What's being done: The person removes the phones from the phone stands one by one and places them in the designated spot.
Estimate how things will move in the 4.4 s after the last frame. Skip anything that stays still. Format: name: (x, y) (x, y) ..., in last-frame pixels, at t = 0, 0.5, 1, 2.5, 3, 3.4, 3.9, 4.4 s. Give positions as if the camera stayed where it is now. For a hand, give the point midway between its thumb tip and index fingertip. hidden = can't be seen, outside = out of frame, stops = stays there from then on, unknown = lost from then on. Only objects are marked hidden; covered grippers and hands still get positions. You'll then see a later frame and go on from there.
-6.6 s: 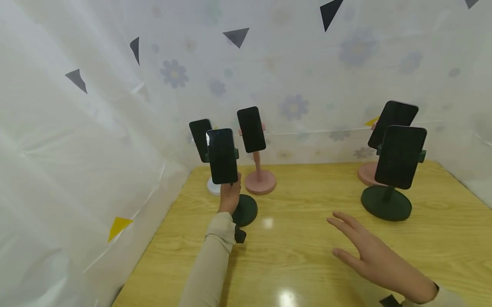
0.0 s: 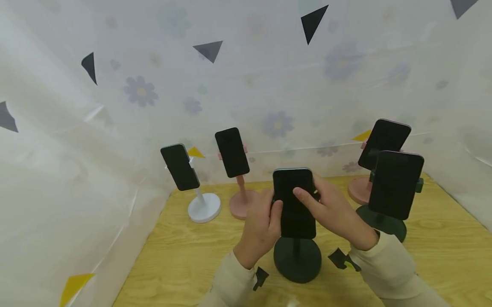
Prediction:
left hand: (286, 197) (283, 194) (282, 196) (278, 192) (279, 196) (274, 188) stops

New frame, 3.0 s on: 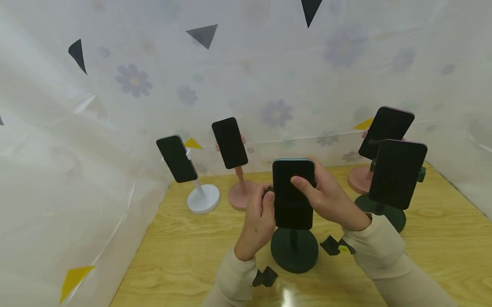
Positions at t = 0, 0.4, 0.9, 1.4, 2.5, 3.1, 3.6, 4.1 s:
left hand: (278, 189) (273, 181) (272, 182) (273, 183) (280, 196) (303, 214) (306, 215) (308, 214)

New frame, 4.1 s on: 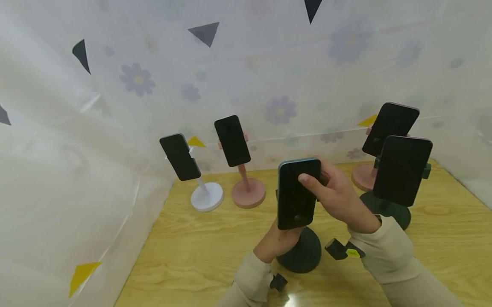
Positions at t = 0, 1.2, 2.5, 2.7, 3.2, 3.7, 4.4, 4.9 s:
dark green phone stand: (298, 240) (297, 225) (297, 222) (296, 215) (290, 191) (291, 173) (287, 167) (287, 166)
black phone with blue edge: (298, 194) (336, 192) (357, 228) (359, 229) (359, 232) (358, 233) (345, 237) (341, 240)
left hand: (311, 212) (308, 215) (305, 217) (304, 210) (298, 188) (297, 173) (294, 167) (294, 165)
right hand: (302, 172) (346, 172) (360, 208) (362, 210) (362, 213) (359, 214) (345, 217) (339, 219)

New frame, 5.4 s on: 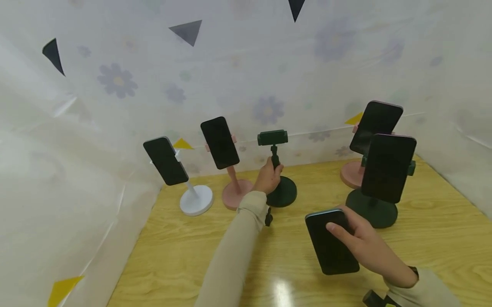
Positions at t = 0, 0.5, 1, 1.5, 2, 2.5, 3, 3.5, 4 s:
black phone with blue edge: (332, 241) (334, 242) (338, 240) (321, 235) (301, 229) (296, 222) (294, 225) (291, 225) (289, 225)
left hand: (283, 163) (282, 162) (276, 163) (264, 185) (248, 203) (246, 209) (243, 212) (244, 215) (246, 219)
right hand: (329, 220) (331, 220) (335, 219) (319, 206) (302, 209) (297, 204) (299, 212) stops

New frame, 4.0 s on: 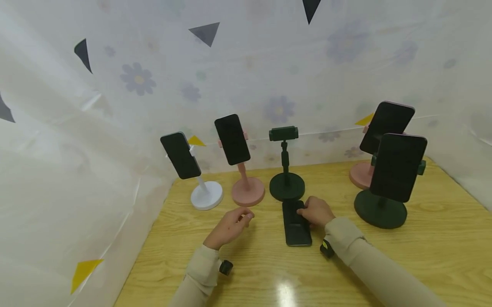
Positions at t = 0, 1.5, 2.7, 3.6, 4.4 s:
pink phone stand: (244, 177) (244, 177) (245, 179) (245, 181) (248, 204)
black phone: (232, 140) (232, 140) (232, 139) (232, 141) (237, 161)
left hand: (255, 215) (248, 195) (249, 160) (249, 164) (254, 188)
right hand: (305, 212) (290, 222) (301, 235) (300, 244) (315, 227)

